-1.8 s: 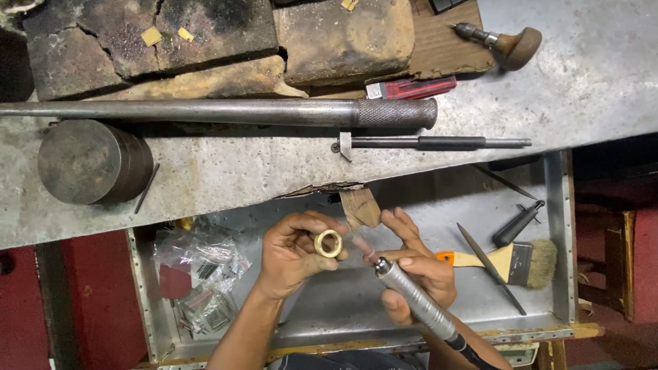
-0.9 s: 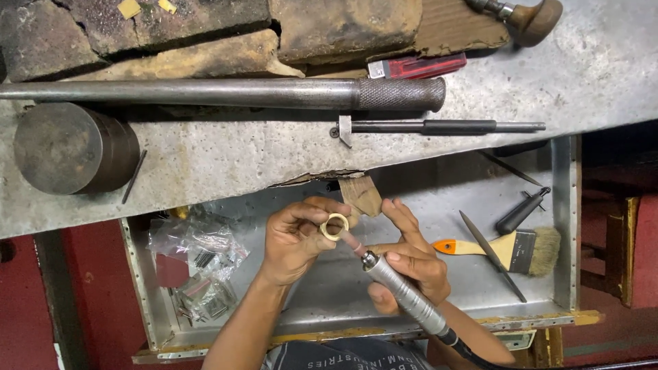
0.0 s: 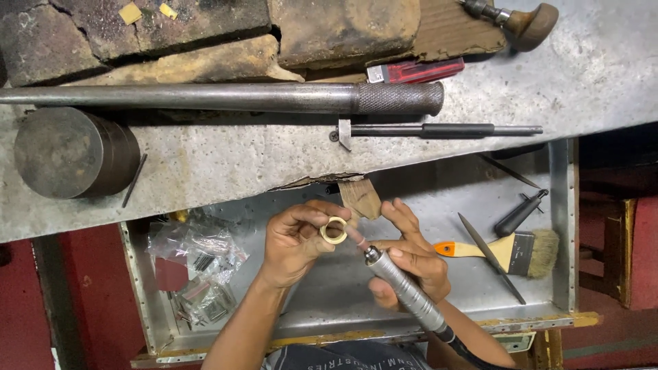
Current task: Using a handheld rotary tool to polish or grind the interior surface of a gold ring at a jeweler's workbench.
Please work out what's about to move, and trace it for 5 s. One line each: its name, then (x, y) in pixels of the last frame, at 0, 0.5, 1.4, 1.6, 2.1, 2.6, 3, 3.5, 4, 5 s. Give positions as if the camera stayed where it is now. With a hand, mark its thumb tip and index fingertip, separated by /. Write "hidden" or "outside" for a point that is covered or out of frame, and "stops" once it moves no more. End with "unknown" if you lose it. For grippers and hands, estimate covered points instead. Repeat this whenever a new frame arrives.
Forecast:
silver rotary tool handpiece: (404, 289) (405, 301) (397, 299) (400, 294) (395, 299) (390, 301) (400, 304) (413, 294) (404, 291) (399, 303)
right hand: (376, 290)/(387, 250) (374, 312)/(381, 261) (365, 308)/(379, 261) (368, 301)/(381, 253) (363, 306)/(379, 259) (356, 306)/(374, 263) (367, 310)/(381, 264) (387, 296)/(402, 258) (365, 284)/(385, 252) (373, 316)/(383, 263)

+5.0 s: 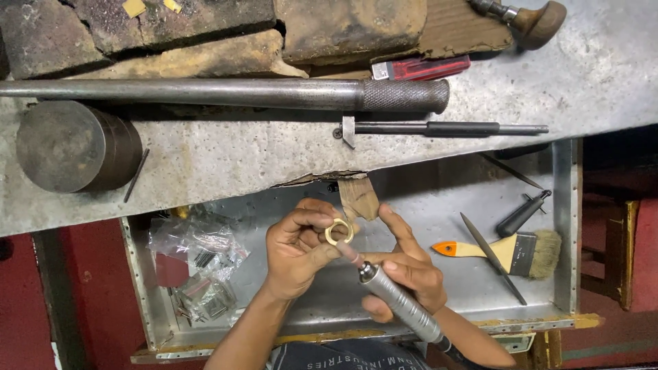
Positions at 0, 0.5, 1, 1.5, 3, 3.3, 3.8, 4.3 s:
silver rotary tool handpiece: (401, 302) (403, 300) (415, 292) (407, 287) (412, 290) (405, 285) (396, 297) (400, 291)
left hand: (339, 249)/(328, 222) (340, 249)/(331, 222) (318, 240)/(315, 220) (335, 245)/(326, 223) (337, 250)/(326, 219) (332, 245)/(323, 206) (334, 244)/(327, 218) (333, 242)/(331, 214)
right hand: (374, 314)/(385, 262) (370, 306)/(389, 259) (390, 295)/(404, 257) (377, 286)/(394, 247) (383, 295)/(392, 250) (376, 289)/(393, 246) (367, 302)/(379, 255) (364, 290)/(385, 245)

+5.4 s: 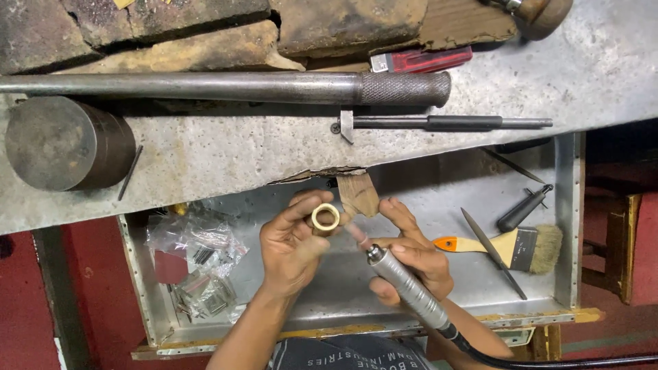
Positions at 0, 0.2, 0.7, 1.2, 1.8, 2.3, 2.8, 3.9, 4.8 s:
left hand: (331, 241)/(317, 203) (327, 237)/(317, 213) (333, 240)/(319, 219) (334, 238)/(322, 218) (331, 238)/(321, 217) (332, 235)/(323, 214) (328, 233)/(322, 208) (334, 234)/(327, 208) (341, 238)/(329, 210)
right hand: (377, 290)/(394, 247) (370, 284)/(388, 242) (369, 293)/(385, 250) (365, 293)/(385, 250) (364, 297)/(382, 250) (363, 301)/(379, 249) (376, 281)/(397, 246) (370, 292)/(389, 247) (364, 303)/(380, 251)

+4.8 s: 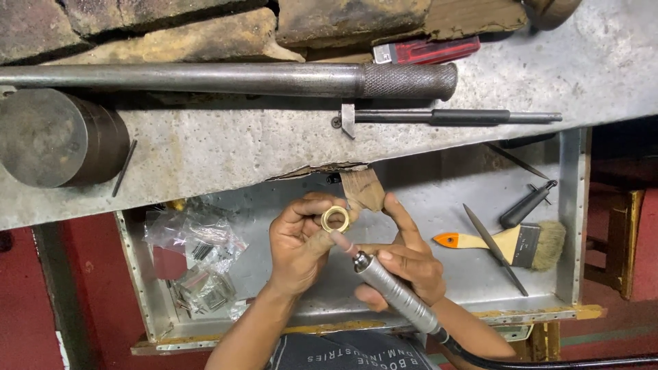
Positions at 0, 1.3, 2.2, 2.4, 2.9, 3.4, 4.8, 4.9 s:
silver rotary tool handpiece: (397, 292) (396, 290) (401, 288) (401, 288) (404, 283) (401, 286) (421, 281) (421, 281)
left hand: (341, 236)/(329, 208) (332, 231)/(327, 204) (327, 231)/(332, 203) (326, 231)/(331, 202) (322, 226)/(327, 205) (322, 227)/(331, 203) (316, 238)/(322, 197) (324, 241)/(322, 199)
right hand: (365, 302)/(382, 250) (365, 296)/(381, 247) (368, 292)/(382, 249) (371, 294)/(383, 249) (372, 287)/(387, 243) (369, 290)/(385, 246) (395, 283)/(408, 245) (393, 280)/(408, 246)

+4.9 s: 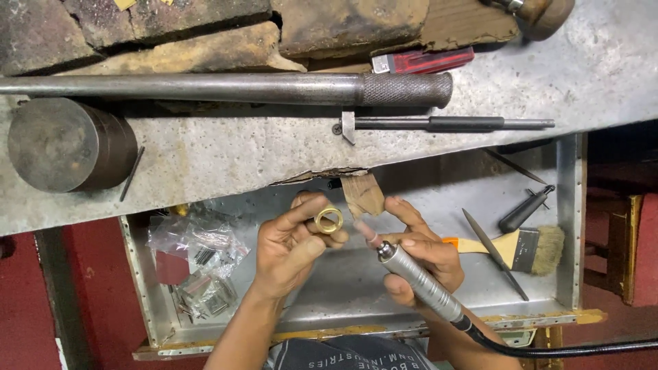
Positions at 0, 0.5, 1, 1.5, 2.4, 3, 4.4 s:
silver rotary tool handpiece: (419, 282) (406, 283) (401, 287) (398, 290) (409, 279) (404, 284) (405, 297)
left hand: (325, 244)/(323, 203) (331, 237)/(336, 207) (334, 238)/(332, 209) (332, 238)/(333, 210) (326, 232)/(337, 209) (323, 226)/(341, 204) (328, 240)/(326, 207)
right hand: (392, 282)/(407, 248) (378, 283)/(396, 253) (375, 294)/(389, 249) (370, 296)/(384, 255) (384, 277)/(397, 245) (374, 287)/(385, 247) (377, 305)/(382, 262)

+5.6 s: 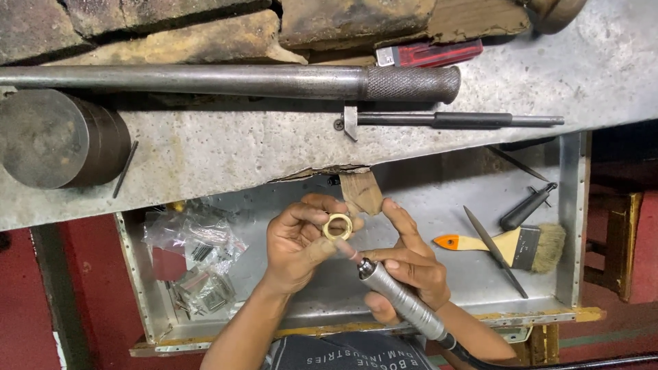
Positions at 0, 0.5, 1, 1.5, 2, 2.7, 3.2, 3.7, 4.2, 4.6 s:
silver rotary tool handpiece: (401, 299) (404, 294) (404, 297) (411, 286) (412, 289) (407, 287) (405, 293) (416, 290) (406, 299) (406, 290)
left hand: (337, 241)/(325, 222) (336, 240)/(328, 218) (334, 238)/(330, 218) (326, 233)/(329, 214) (328, 242)/(328, 215) (332, 244)/(335, 210) stops
right hand: (377, 305)/(385, 262) (378, 293)/(393, 259) (377, 306)/(386, 262) (381, 288)/(397, 249) (382, 295)/(392, 253) (378, 294)/(392, 250) (377, 301)/(390, 258) (386, 291)/(401, 255) (376, 304)/(387, 262) (378, 293)/(392, 256)

